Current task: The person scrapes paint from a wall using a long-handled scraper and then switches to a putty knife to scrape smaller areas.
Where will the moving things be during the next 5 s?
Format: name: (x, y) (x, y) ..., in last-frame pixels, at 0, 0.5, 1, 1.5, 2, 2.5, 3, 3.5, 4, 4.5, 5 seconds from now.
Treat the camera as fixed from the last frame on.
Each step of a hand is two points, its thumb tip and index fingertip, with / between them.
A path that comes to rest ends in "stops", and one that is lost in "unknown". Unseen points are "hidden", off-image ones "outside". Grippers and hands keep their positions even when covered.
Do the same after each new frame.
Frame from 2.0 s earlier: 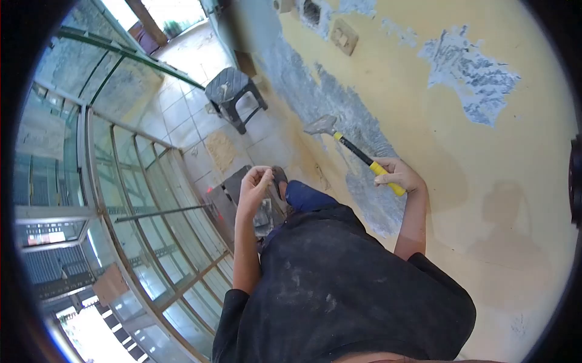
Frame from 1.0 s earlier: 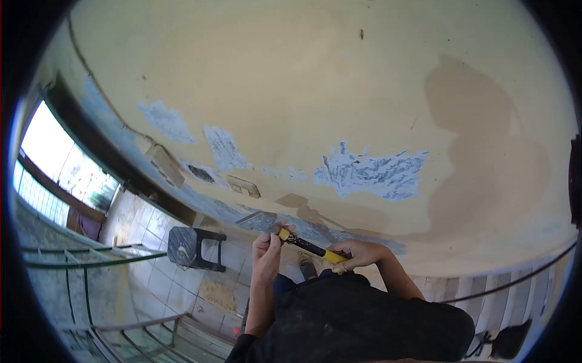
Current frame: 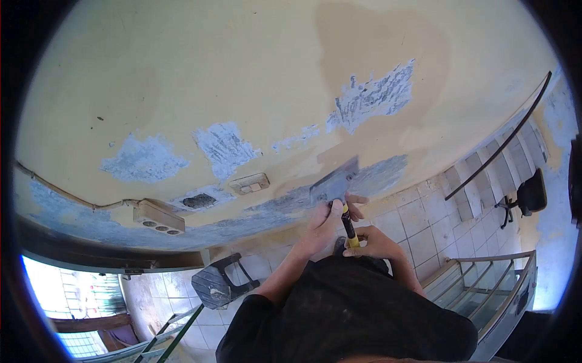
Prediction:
long scraper with yellow and black handle: (346, 220) (350, 211) (371, 195) (358, 201) (384, 174) (393, 173) (396, 172) (398, 173) (412, 159) (395, 171) (405, 163)
left hand: (339, 198)/(351, 196) (342, 183)/(354, 182) (373, 159)/(378, 168) (359, 162)/(367, 172) (391, 116)/(394, 129) (401, 105)/(403, 123) (402, 103)/(405, 132) (402, 103)/(408, 125) (429, 76)/(430, 107) (394, 111)/(401, 134) (408, 95)/(414, 120)
right hand: (346, 255)/(349, 247) (351, 246)/(350, 243) (367, 232)/(361, 228) (358, 242)/(360, 227) (374, 230)/(384, 207) (380, 227)/(389, 203) (382, 227)/(394, 205) (383, 223)/(397, 201) (392, 208)/(408, 186) (386, 223)/(398, 202) (390, 214)/(404, 196)

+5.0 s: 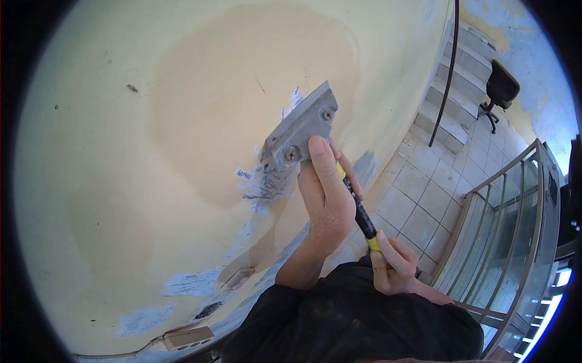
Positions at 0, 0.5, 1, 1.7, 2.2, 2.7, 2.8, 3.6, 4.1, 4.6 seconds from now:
long scraper with yellow and black handle: (357, 206) (366, 202) (344, 225) (354, 221) (362, 214) (350, 226) (349, 226) (356, 218) (354, 227) (354, 222)
left hand: (313, 141)/(340, 154) (317, 117)/(346, 150) (294, 183)/(324, 188) (293, 151)/(330, 173) (313, 138)/(346, 170) (297, 180)/(327, 186) (299, 180)/(327, 185) (301, 160)/(330, 174) (302, 182)/(328, 188) (302, 175)/(328, 182)
right hand: (374, 250)/(376, 230) (379, 248)/(384, 224) (371, 267)/(371, 250) (374, 262)/(376, 242) (379, 254)/(384, 229) (375, 265)/(377, 243) (376, 264)/(380, 242) (375, 257)/(378, 233) (381, 265)/(382, 243) (380, 259)/(381, 237)

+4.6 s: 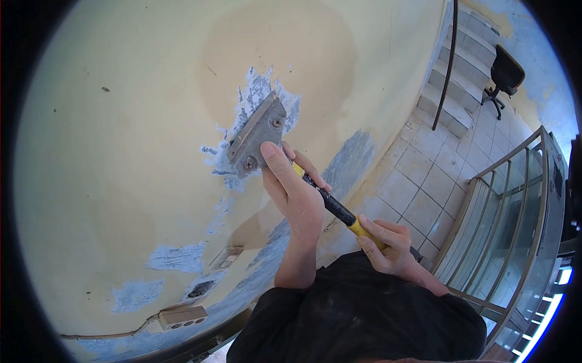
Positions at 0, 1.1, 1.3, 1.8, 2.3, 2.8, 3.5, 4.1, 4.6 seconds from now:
long scraper with yellow and black handle: (325, 197) (331, 193) (330, 196) (332, 190) (345, 167) (336, 189) (337, 187) (339, 173) (337, 183)
left hand: (261, 148)/(295, 156) (268, 141)/(300, 152) (271, 144)/(300, 156) (272, 136)/(303, 150) (277, 98)/(312, 117) (276, 142)/(302, 148) (273, 135)/(303, 148) (274, 113)/(303, 124) (274, 129)/(303, 138)
right hand: (360, 239)/(359, 215) (363, 233)/(363, 210) (361, 235)/(360, 212) (361, 230)/(361, 205) (370, 212)/(371, 186) (368, 226)/(368, 202) (365, 224)/(365, 199) (368, 212)/(369, 186) (364, 220)/(363, 195)

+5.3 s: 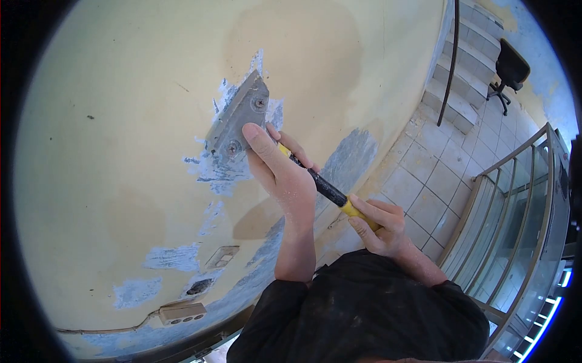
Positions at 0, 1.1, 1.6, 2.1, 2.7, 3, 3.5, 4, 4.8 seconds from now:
long scraper with yellow and black handle: (318, 181) (320, 175) (319, 173) (321, 167) (322, 170) (320, 165) (344, 163) (356, 130) (348, 141)
left hand: (244, 128)/(278, 138) (242, 122)/(279, 130) (239, 120)/(277, 128) (238, 110)/(278, 121) (244, 113)/(281, 125) (240, 107)/(277, 119) (291, 86)/(322, 113) (305, 46)/(334, 70) (304, 48)/(334, 78)
right hand: (353, 220)/(349, 194) (357, 217)/(355, 190) (356, 215)/(355, 187) (358, 211)/(354, 183) (357, 211)/(355, 184) (357, 210)/(356, 181) (360, 218)/(362, 190) (381, 195)/(383, 166) (371, 219)/(378, 186)

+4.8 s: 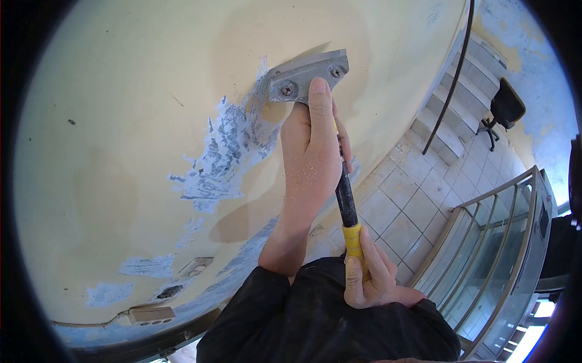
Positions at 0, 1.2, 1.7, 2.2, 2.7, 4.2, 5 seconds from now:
long scraper with yellow and black handle: (343, 183) (343, 182) (343, 185) (350, 174) (355, 168) (344, 186) (347, 183)
left hand: (318, 80)/(341, 116) (324, 72)/(338, 116) (316, 79)/(334, 121) (323, 60)/(340, 99) (320, 52)/(344, 100) (301, 77)/(330, 118) (310, 73)/(336, 113)
right hand: (351, 257)/(364, 227) (352, 249)/(363, 220) (357, 249)/(365, 220) (360, 243)/(371, 212) (368, 239)/(377, 207) (358, 247)/(366, 220) (360, 245)/(368, 215)

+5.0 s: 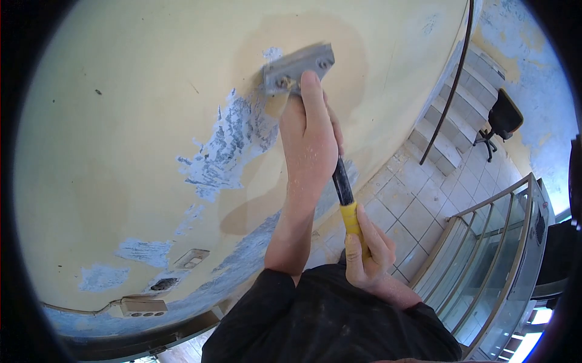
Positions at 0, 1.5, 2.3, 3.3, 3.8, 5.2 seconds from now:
long scraper with yellow and black handle: (339, 172) (339, 162) (330, 185) (333, 180) (332, 174) (333, 183)
left hand: (308, 73)/(330, 109) (303, 57)/(330, 97) (295, 94)/(320, 131) (299, 86)/(322, 120) (297, 73)/(321, 110) (296, 83)/(321, 122)
right hand: (352, 235)/(359, 206) (356, 231)/(364, 199) (342, 245)/(352, 218) (345, 239)/(355, 211) (341, 235)/(351, 207) (345, 242)/(355, 216)

